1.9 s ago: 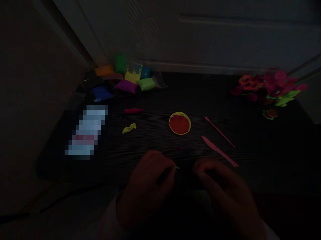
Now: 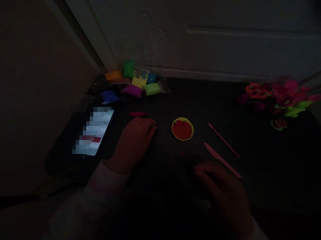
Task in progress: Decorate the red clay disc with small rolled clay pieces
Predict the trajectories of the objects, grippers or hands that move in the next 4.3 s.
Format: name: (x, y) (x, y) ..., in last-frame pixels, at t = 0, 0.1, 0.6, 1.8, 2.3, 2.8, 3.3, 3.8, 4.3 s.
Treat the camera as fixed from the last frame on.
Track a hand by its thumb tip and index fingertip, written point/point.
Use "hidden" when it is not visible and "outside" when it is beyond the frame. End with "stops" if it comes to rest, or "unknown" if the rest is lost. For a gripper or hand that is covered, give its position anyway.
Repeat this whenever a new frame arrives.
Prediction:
left hand: (155, 128)/(154, 125) (156, 127)/(155, 124) (158, 125)/(158, 118) (160, 155)/(164, 150) (161, 155)/(164, 151) (161, 155)/(165, 152) (162, 155)/(165, 152) (159, 155)/(164, 153) (162, 156)/(164, 155)
right hand: (196, 173)/(193, 172) (194, 174)/(195, 177) (198, 172)/(193, 175) (185, 182)/(182, 165) (185, 187)/(178, 169) (181, 189)/(176, 171) (182, 188)/(177, 170) (183, 189)/(178, 170) (191, 188)/(183, 171)

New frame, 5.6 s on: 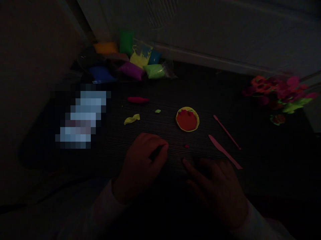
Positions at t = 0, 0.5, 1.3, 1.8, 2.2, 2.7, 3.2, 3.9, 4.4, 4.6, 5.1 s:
tiny green clay ball: hidden hidden (186, 163) (186, 163) (186, 163) (186, 163) (185, 163) (189, 163) (194, 166) (196, 169) (196, 166)
tiny red clay piece: (187, 146) (187, 146) (187, 146) (187, 146) (186, 147) (190, 165) (187, 164) hidden hidden hidden hidden
left hand: (166, 147)/(168, 146) (166, 147)/(169, 146) (166, 147)/(168, 146) (167, 148)/(169, 147) (171, 151)/(173, 150) (171, 151)/(173, 149) (171, 150)/(172, 149) (183, 159)/(187, 159) (189, 169)/(198, 165) (193, 171)/(198, 170) (194, 168)/(199, 168)
right hand: (189, 179)/(182, 162) (192, 181)/(186, 165) (198, 181)/(192, 165) (194, 165)/(188, 159) (190, 151)/(187, 147) (198, 167)/(192, 164) (195, 168)/(188, 166) (197, 171)/(193, 165) (203, 175)/(200, 171) (205, 177)/(201, 173) (207, 176)/(204, 174)

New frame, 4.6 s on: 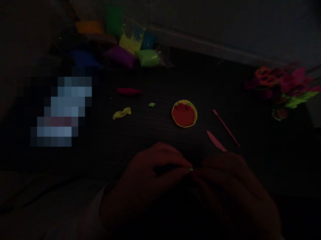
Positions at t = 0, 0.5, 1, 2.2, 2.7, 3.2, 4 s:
left hand: (188, 171)/(194, 171) (189, 168)/(195, 169) (190, 172)/(198, 171) (187, 173)/(189, 174) (184, 169)/(189, 173) (185, 170)/(189, 175) (182, 166)/(186, 171)

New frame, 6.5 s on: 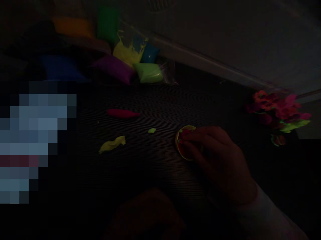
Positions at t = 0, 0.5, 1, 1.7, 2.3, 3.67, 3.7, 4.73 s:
right hand: (188, 146)/(183, 140) (189, 147)/(183, 139) (195, 166)/(188, 158) outside/(202, 230) (202, 233)/(199, 228) outside outside (195, 229)/(193, 222)

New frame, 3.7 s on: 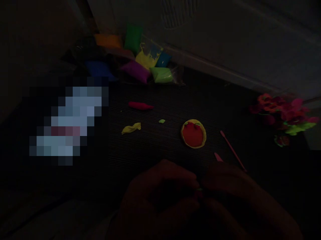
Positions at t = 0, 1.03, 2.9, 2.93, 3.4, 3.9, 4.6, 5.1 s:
left hand: (197, 202)/(197, 186) (192, 182)/(190, 169) unknown
right hand: (203, 201)/(204, 190) (194, 187)/(193, 180) (189, 136)/(187, 129) (189, 135)/(188, 129) (193, 137)/(191, 132) (191, 139)/(188, 132) (193, 138)/(189, 131) (217, 134)/(214, 132)

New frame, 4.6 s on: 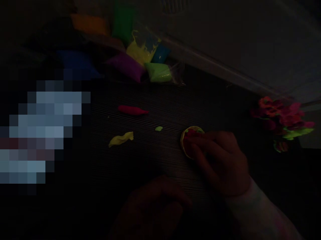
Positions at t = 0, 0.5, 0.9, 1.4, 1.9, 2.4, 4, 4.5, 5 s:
left hand: (181, 202)/(189, 208) (180, 201)/(186, 208) (182, 197)/(184, 198) (189, 205)/(184, 196) (186, 204)/(183, 195) (190, 206)/(183, 193) unknown
right hand: (194, 149)/(190, 141) (223, 147)/(220, 144) (215, 150)/(203, 144) (195, 151)/(183, 137) (195, 153)/(183, 142) (286, 131)/(270, 120) unknown

